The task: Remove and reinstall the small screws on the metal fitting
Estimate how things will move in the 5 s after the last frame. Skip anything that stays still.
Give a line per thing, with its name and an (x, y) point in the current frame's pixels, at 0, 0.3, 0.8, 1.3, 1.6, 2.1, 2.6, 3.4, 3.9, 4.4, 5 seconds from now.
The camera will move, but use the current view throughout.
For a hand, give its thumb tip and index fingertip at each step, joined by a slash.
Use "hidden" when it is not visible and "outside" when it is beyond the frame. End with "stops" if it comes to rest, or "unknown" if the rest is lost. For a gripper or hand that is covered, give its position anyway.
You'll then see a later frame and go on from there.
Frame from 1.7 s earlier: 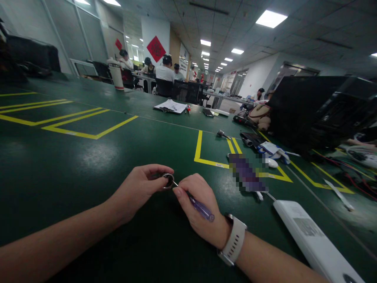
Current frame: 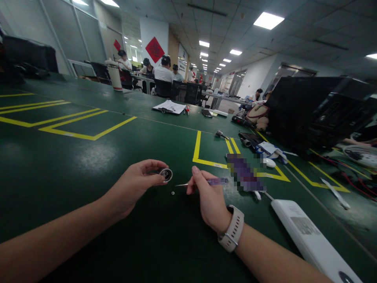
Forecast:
round metal fitting: (166, 175) (166, 175) (166, 176) (166, 175) (167, 178) (169, 184) stops
purple-handled screwdriver: (206, 182) (205, 185) (197, 192) (193, 206) (196, 210) (194, 210) (194, 213) (191, 217) (191, 217) (194, 205) (194, 200)
left hand: (170, 177)/(170, 168) (170, 177)/(170, 169) (170, 177)/(170, 169) (171, 175)/(171, 167) (171, 178)/(174, 170) (172, 182)/(177, 175) (170, 180)/(177, 175) (170, 182)/(175, 175) (170, 181)/(174, 174) (171, 186)/(175, 173) (169, 188)/(177, 178)
right hand: (193, 169)/(187, 186) (192, 171)/(186, 189) (184, 178)/(181, 198) (180, 191)/(177, 204) (182, 193)/(175, 204) (180, 194)/(173, 204) (178, 196)/(174, 209) (176, 201)/(171, 210) (175, 201)/(170, 210) (180, 190)/(175, 201) (180, 185)/(175, 200)

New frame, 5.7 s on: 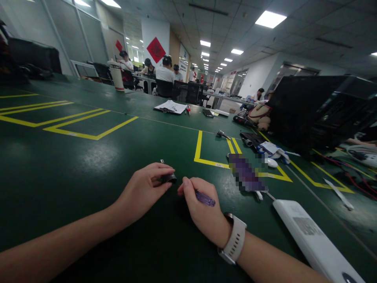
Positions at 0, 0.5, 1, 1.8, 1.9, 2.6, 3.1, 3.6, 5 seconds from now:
round metal fitting: (168, 178) (171, 177) (172, 178) (171, 175) (170, 175) (169, 174) (166, 177) (166, 179) (168, 160)
purple-handled screwdriver: (197, 196) (200, 192) (199, 192) (198, 189) (197, 189) (195, 195) (188, 206) (185, 211) (199, 177)
left hand: (173, 184)/(178, 173) (173, 182)/(176, 169) (175, 182)/(175, 167) (174, 179)/(174, 166) (173, 177)/(173, 165) (173, 175)/(172, 164) (173, 176)/(170, 168) (173, 177)/(171, 170) (179, 165)/(173, 164)
right hand: (185, 181)/(179, 196) (188, 177)/(181, 191) (185, 179)/(178, 191) (183, 180)/(174, 188) (183, 180)/(174, 187) (181, 187)/(171, 188) (175, 197)/(166, 203) (173, 200)/(164, 207) (193, 173)/(184, 174)

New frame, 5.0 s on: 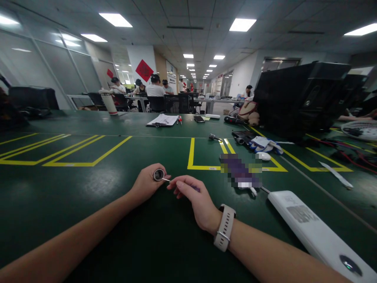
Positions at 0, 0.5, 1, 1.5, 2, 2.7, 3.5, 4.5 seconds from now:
round metal fitting: (158, 175) (163, 183) (163, 183) (162, 182) (162, 183) (162, 183) (164, 183) (166, 185)
left hand: (170, 177)/(165, 177) (169, 182)/(166, 185) (170, 183)/(166, 185) (169, 181)/(165, 185) (171, 183)/(166, 187) (171, 183)/(165, 188) (170, 184)/(167, 187) (171, 184)/(168, 188)
right hand: (177, 183)/(169, 186) (177, 184)/(169, 190) (179, 184)/(171, 189) (181, 182)/(174, 187) (183, 181)/(175, 186) (184, 180)/(176, 185) (183, 181)/(176, 185) (188, 183)/(180, 190)

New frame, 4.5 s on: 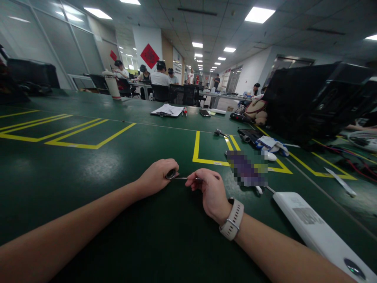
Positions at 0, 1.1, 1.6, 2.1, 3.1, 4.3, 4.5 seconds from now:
right hand: (197, 174)/(190, 180) (184, 177)/(174, 177) (188, 173)/(180, 176) (189, 173)/(181, 178) (192, 172)/(185, 175) (194, 173)/(188, 180) (195, 173)/(190, 180)

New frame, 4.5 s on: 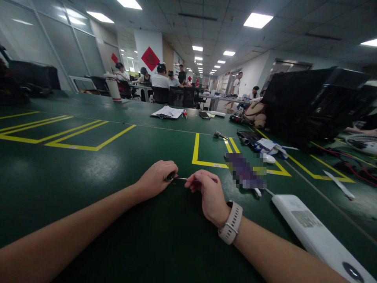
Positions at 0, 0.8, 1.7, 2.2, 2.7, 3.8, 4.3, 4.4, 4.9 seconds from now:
right hand: (195, 175)/(189, 183) (191, 175)/(183, 182) (185, 178)/(177, 182) (190, 175)/(183, 181) (186, 178)/(178, 185) (190, 175)/(184, 182) (189, 175)/(182, 181) (187, 177)/(180, 182) (192, 176)/(186, 184)

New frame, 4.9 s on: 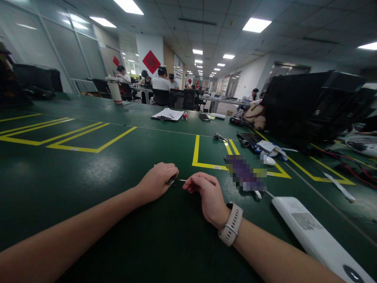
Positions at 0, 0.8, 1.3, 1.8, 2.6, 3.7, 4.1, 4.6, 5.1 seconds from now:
round metal fitting: (172, 179) (172, 177) (172, 177) (168, 170) (167, 169) (173, 167) (172, 168) (177, 172) (182, 178)
purple-handled screwdriver: (193, 182) (197, 182) (197, 182) (207, 178) (203, 179) (196, 178) (191, 183) (206, 181) (225, 184)
left hand: (172, 178)/(174, 183) (173, 177)/(174, 179) (172, 177)/(174, 179) (178, 171)/(171, 170) (175, 172)/(174, 160) (174, 173)/(177, 159) (175, 171)/(177, 161) (181, 173)/(183, 165) (190, 182)/(193, 168)
right hand: (192, 178)/(187, 186) (191, 178)/(186, 186) (192, 177)/(187, 186) (203, 169)/(202, 181) (197, 169)/(197, 183) (192, 175)/(187, 182) (185, 181)/(177, 181) (197, 168)/(194, 187) (204, 161)/(209, 194)

